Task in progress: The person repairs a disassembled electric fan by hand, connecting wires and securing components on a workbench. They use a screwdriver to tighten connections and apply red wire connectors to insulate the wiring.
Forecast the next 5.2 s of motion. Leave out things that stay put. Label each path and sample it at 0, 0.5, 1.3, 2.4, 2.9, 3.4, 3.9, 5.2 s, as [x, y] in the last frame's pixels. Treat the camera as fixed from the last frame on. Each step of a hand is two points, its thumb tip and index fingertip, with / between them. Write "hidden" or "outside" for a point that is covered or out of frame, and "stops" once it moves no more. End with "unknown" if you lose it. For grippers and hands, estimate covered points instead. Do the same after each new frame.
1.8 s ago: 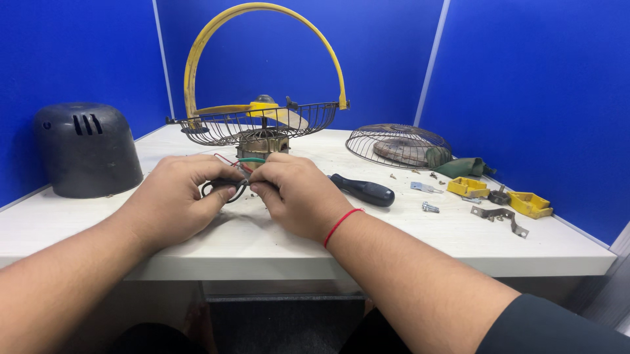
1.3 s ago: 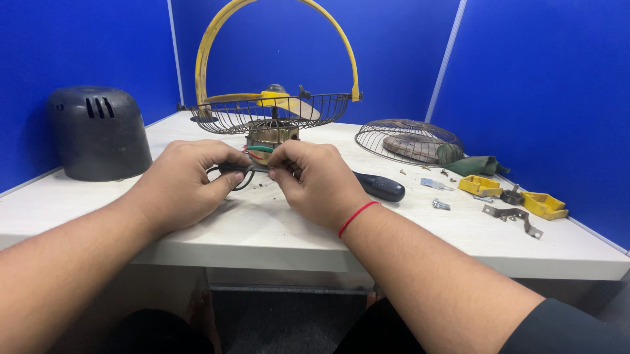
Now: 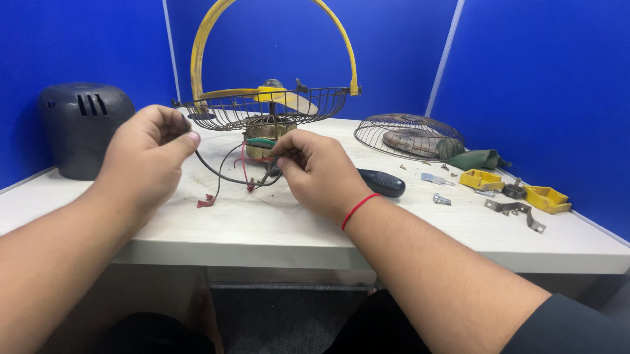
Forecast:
black sleeved cable: [228, 179] [239, 175] [314, 152] [282, 143] [273, 137] [286, 128] [313, 128] [307, 158]
green-sleeved motor wires with red taped ends: [244, 167] [244, 167] [289, 174] [262, 159] [258, 148] [268, 154] [275, 163] [289, 179]
left hand: [198, 133]/[194, 128] [191, 158]/[173, 150] [315, 196]/[304, 156] [261, 140]/[263, 132] [279, 158]/[272, 138] [273, 144]/[265, 136] [287, 164]/[283, 158] [295, 180]/[301, 178]
right hand: [281, 166]/[275, 160] [293, 148]/[295, 141] [318, 130]/[314, 137] [301, 152]/[299, 157] [297, 154]/[289, 155] [333, 112]/[310, 131] [333, 109]/[315, 128] [319, 165]/[300, 152]

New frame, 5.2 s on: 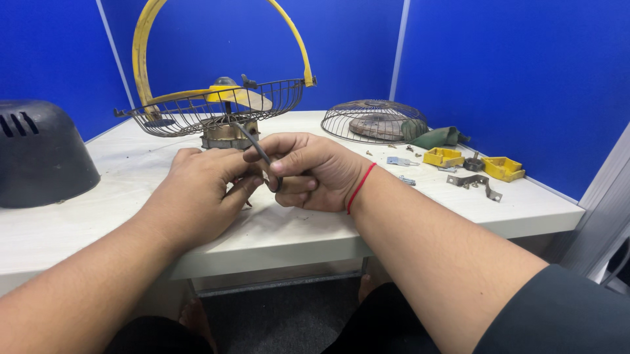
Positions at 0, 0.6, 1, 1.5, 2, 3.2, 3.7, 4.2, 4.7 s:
black sleeved cable: [266, 159] [271, 134] [295, 117] [292, 119] [288, 130] [300, 150] [287, 175] [298, 133] [314, 141]
green-sleeved motor wires with red taped ends: [250, 183] [248, 170] [249, 168] [249, 169] [247, 172] [212, 187] [212, 187] [206, 189] [213, 183]
left hand: [257, 183]/[262, 180] [253, 181]/[253, 182] [252, 175]/[251, 177] [252, 179]/[250, 181] [254, 178]/[252, 180] [152, 105]/[195, 126] [101, 127]/[117, 129] [137, 194]/[159, 185] [154, 198]/[169, 189]
right hand: [277, 165]/[256, 154] [271, 162]/[264, 153] [275, 143]/[274, 130] [282, 124]/[289, 112] [301, 110]/[289, 99] [329, 106]/[322, 105] [287, 112]/[285, 95] [247, 192]/[223, 175] [258, 184]/[243, 169]

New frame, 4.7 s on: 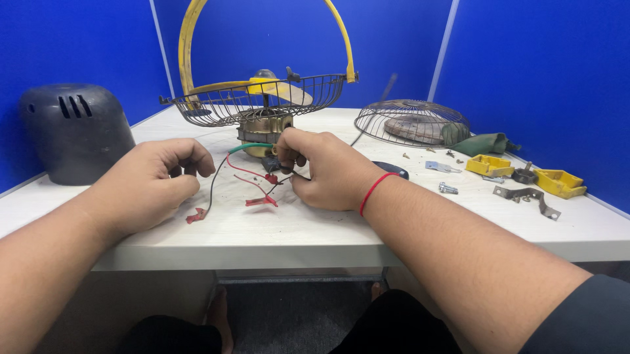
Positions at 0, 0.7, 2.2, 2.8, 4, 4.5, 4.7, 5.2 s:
black sleeved cable: [356, 139] [282, 181] [286, 184] [288, 180] [291, 181] [296, 175] [304, 171] [294, 167]
green-sleeved motor wires with red taped ends: [253, 174] [252, 180] [257, 184] [257, 186] [265, 193] [259, 187] [260, 187] [252, 181]
left hand: [196, 185]/[210, 178] [204, 187]/[219, 183] [209, 176]/[213, 164] [187, 200]/[199, 185] [273, 147]/[275, 164] [268, 147]/[271, 162] [262, 148]/[270, 153] [250, 143]/[253, 145]
right hand: [295, 179]/[282, 162] [295, 174]/[290, 173] [299, 176]/[290, 167] [304, 172]/[293, 163] [296, 164]/[292, 158] [313, 159]/[301, 158] [329, 154]/[316, 147] [312, 165]/[299, 164]

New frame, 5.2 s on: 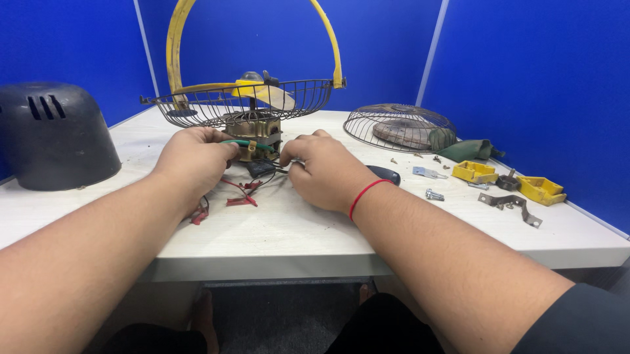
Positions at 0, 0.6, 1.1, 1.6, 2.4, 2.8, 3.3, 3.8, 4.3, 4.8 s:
black sleeved cable: [280, 170] hidden hidden [324, 192] stops
green-sleeved motor wires with red taped ends: [236, 184] [238, 188] [247, 188] [249, 188] [248, 188] [249, 188] [250, 190] [250, 186] stops
small black capacitor: [261, 169] [257, 171] [273, 165] [298, 157] [331, 174] [332, 172] [325, 168] [324, 168] [324, 166] [318, 165]
left hand: [235, 146]/[238, 148] [244, 158]/[249, 151] [243, 175]/[257, 144] [233, 171]/[245, 147] [233, 172]/[245, 148] [234, 172]/[244, 157] [237, 172]/[247, 154] [236, 172]/[247, 153] [235, 172]/[245, 154] [233, 143]/[252, 154]
right hand: [297, 168]/[284, 167] [281, 175]/[272, 172] [273, 175]/[286, 172] [307, 152]/[311, 144] [335, 163]/[334, 169] [331, 163]/[334, 166] [333, 165]/[312, 158] [327, 154]/[320, 157] [331, 159]/[321, 156] [331, 140]/[330, 133]

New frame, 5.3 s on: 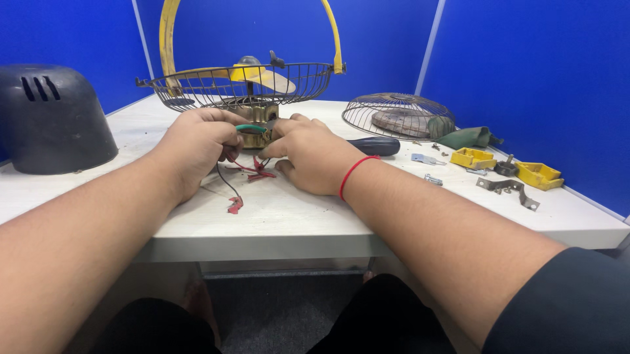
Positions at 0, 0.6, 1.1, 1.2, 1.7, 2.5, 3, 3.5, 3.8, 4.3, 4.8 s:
black sleeved cable: [322, 168] [322, 168] [322, 168] [322, 168] [322, 168] [322, 168] [322, 168] [348, 199] [315, 158] [293, 139] [289, 162]
green-sleeved motor wires with red taped ends: [246, 168] [262, 156] [262, 173] [257, 173] [258, 174] [256, 175] [254, 176] [259, 174] [270, 156] [280, 142] [279, 144]
small black capacitor: [306, 153] [295, 157] [297, 145] [313, 127] [321, 116] [316, 132] [320, 132] hidden hidden hidden hidden
left hand: [236, 139]/[248, 129] [258, 135]/[274, 126] [266, 163]/[271, 134] [259, 162]/[269, 135] [256, 163]/[271, 140] [255, 163]/[271, 144] [247, 159]/[267, 142] [247, 156]/[267, 143] [258, 155]/[270, 154] [261, 144]/[267, 148] [258, 148]/[269, 147]
right hand: [279, 165]/[264, 160] [291, 152]/[277, 138] [302, 153]/[300, 135] [314, 133]/[317, 115] [309, 127]/[323, 125] [328, 138]/[321, 129] [338, 125]/[329, 113] [291, 164]/[282, 160] [294, 140]/[287, 141] [301, 137]/[299, 126] [294, 153]/[287, 136]

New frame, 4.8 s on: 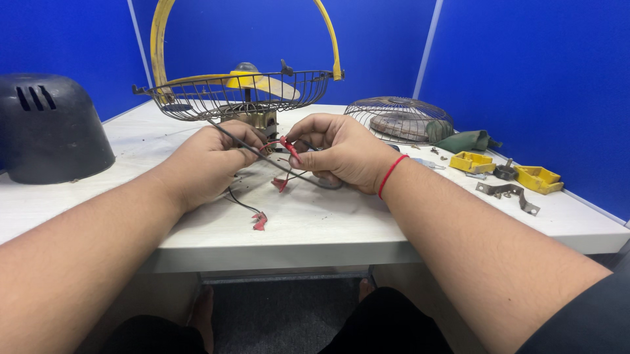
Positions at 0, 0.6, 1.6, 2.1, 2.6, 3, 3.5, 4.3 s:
black sleeved cable: [287, 171] [306, 197] [316, 195] [317, 194] [316, 194] [295, 180] [282, 188] [276, 183]
green-sleeved motor wires with red taped ends: [278, 150] [284, 166] [283, 175] [283, 174] [283, 174] [273, 156] [275, 151] [270, 149]
left hand: [257, 155]/[268, 154] [282, 173]/[277, 147] [286, 176]/[283, 173] [284, 175]/[281, 172] [285, 177]/[281, 173] [270, 149]/[271, 148] [269, 155]/[271, 153] [265, 148]/[269, 143]
right hand: [293, 160]/[285, 143] [289, 180]/[300, 156] [346, 127]/[342, 111] [361, 126]/[375, 99] [362, 130]/[372, 96] [308, 145]/[316, 138] [274, 160]/[276, 149] [281, 152]/[281, 149]

